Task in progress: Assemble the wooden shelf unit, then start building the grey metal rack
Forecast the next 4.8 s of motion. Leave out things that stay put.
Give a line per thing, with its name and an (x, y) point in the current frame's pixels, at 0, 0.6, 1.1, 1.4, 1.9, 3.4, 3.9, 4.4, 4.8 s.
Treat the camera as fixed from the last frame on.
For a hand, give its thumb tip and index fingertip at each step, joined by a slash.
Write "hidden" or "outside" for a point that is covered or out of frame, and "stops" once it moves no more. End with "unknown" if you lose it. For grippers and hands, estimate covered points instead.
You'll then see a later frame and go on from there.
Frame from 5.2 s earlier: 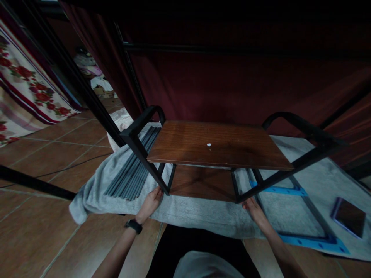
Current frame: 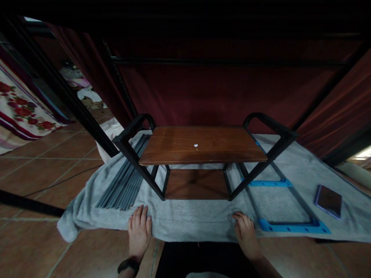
wooden shelf unit with black frame: (198, 154) (198, 154) (198, 154) (198, 154) (198, 154) hidden outside (349, 273) (344, 267)
left hand: (149, 220)/(149, 206) (147, 215)/(147, 208) (107, 162)/(107, 159) (102, 132)/(102, 136) (115, 119)/(129, 125) unknown
right hand: (238, 226)/(232, 218) (239, 228)/(232, 220) (247, 217)/(243, 219) (286, 190)/(283, 194) (315, 127)/(288, 136) unknown

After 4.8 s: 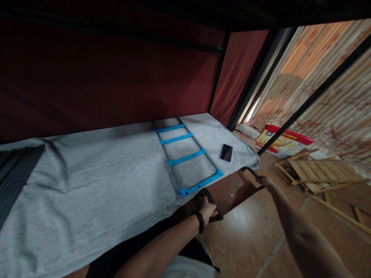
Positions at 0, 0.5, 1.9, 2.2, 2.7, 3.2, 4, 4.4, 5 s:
grey rack side frame with blue crossbars: (183, 151) (183, 151) (183, 151) (183, 151) (183, 151) (183, 151) (182, 152) (154, 160) (105, 174)
left hand: (216, 207)/(213, 202) (219, 207)/(216, 201) (189, 214)/(189, 214) (136, 211)/(138, 209) (104, 224)/(107, 212) (100, 228)/(104, 217) (128, 212)/(133, 208) (113, 195)/(125, 190) (91, 198)/(95, 195)
right hand: (254, 179)/(257, 181) (255, 177)/(254, 178) (268, 188)/(273, 186) (211, 201)/(209, 200) (148, 211)/(137, 208) (156, 200)/(148, 196) (175, 168)/(175, 168) unknown

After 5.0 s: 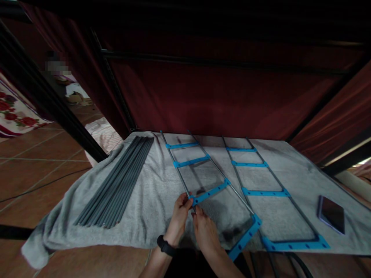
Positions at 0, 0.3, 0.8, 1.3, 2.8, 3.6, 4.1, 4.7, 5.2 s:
grey rack side frame with blue crossbars: (204, 181) (205, 188) (211, 187) (214, 186) (198, 184) (179, 182) (170, 183) (180, 184) (178, 183)
left hand: (194, 199)/(192, 196) (188, 198)/(188, 193) (192, 192)/(191, 187) (196, 191)/(194, 188) (177, 188)/(175, 184) (157, 185)/(156, 182) (146, 186)/(147, 183) (155, 186)/(156, 182) (153, 188)/(155, 183)
right hand: (196, 215)/(192, 209) (212, 209)/(209, 201) (239, 206)/(238, 199) (245, 204)/(243, 197) (247, 205)/(248, 201) (246, 204)/(248, 201) (246, 205)/(248, 201) (245, 205)/(248, 201) (218, 201)/(220, 193)

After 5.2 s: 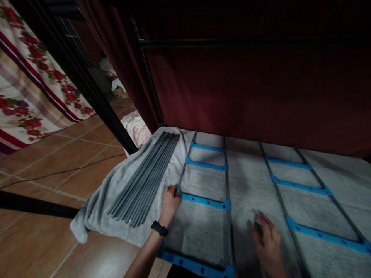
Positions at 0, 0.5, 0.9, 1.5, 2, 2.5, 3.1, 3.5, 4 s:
grey metal rod: hidden hidden hidden (238, 170) (312, 195) (287, 183) (289, 206) (293, 216) (282, 180)
left hand: (177, 191)/(179, 186) (155, 188)/(154, 187) (156, 188)/(158, 186) (212, 215)/(215, 211) (210, 204)/(214, 199) (216, 207)/(221, 200) (219, 207)/(224, 203) (219, 207)/(224, 203) (225, 210)/(225, 204)
right hand: (254, 230)/(257, 217) (234, 231)/(233, 218) (233, 230)/(232, 218) (235, 211)/(231, 204) (292, 188)/(287, 198) (249, 181)/(254, 196) (244, 191)/(251, 209) (246, 198)/(254, 215) (236, 181)/(246, 196)

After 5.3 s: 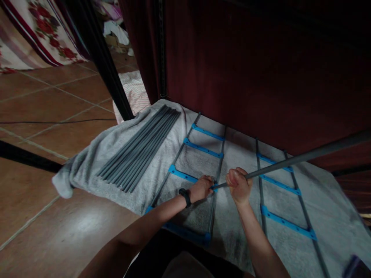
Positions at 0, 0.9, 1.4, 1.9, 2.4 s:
grey metal rod: (272, 168) (279, 161) (282, 161) (287, 157) (287, 157)
grey metal rod: hidden hidden (162, 137) (159, 145) (221, 157)
left hand: (213, 193)/(215, 189) (147, 163)/(146, 163) (148, 162)/(147, 162) (146, 167)/(144, 165) (190, 175)/(190, 176)
right hand: (232, 170)/(238, 182) (233, 169)/(232, 181) (225, 173)/(224, 184) (222, 189)/(222, 179) (235, 173)/(234, 169)

